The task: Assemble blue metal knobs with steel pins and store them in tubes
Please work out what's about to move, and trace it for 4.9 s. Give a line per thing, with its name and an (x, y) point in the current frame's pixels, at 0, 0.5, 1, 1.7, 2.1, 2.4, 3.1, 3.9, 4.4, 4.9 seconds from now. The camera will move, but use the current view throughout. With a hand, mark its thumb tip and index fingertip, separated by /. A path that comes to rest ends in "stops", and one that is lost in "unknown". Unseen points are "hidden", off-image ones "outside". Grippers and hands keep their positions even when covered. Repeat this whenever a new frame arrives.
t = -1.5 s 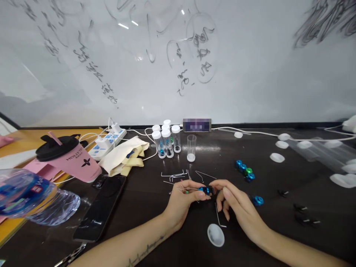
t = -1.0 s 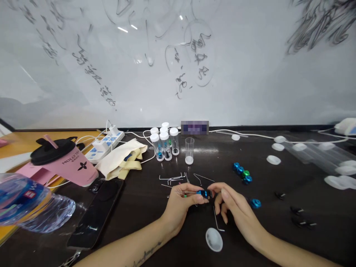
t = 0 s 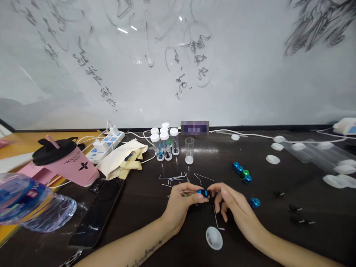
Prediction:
right hand: (220, 189)/(208, 190) (221, 189)/(208, 192) (221, 189)/(209, 188) (221, 188)/(209, 190) (212, 197)/(208, 190) (210, 199)/(208, 194) (210, 197)/(208, 198) (210, 199)/(208, 201) (210, 199)/(208, 196) (217, 193)/(209, 190)

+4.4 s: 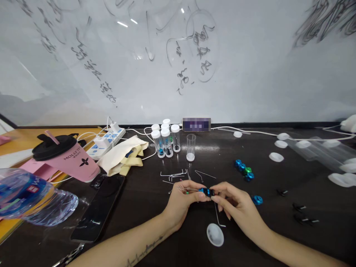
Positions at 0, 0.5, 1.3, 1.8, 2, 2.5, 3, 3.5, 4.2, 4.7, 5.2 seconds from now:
right hand: (212, 196)/(210, 193) (219, 190)/(210, 187) (222, 189)/(211, 187) stops

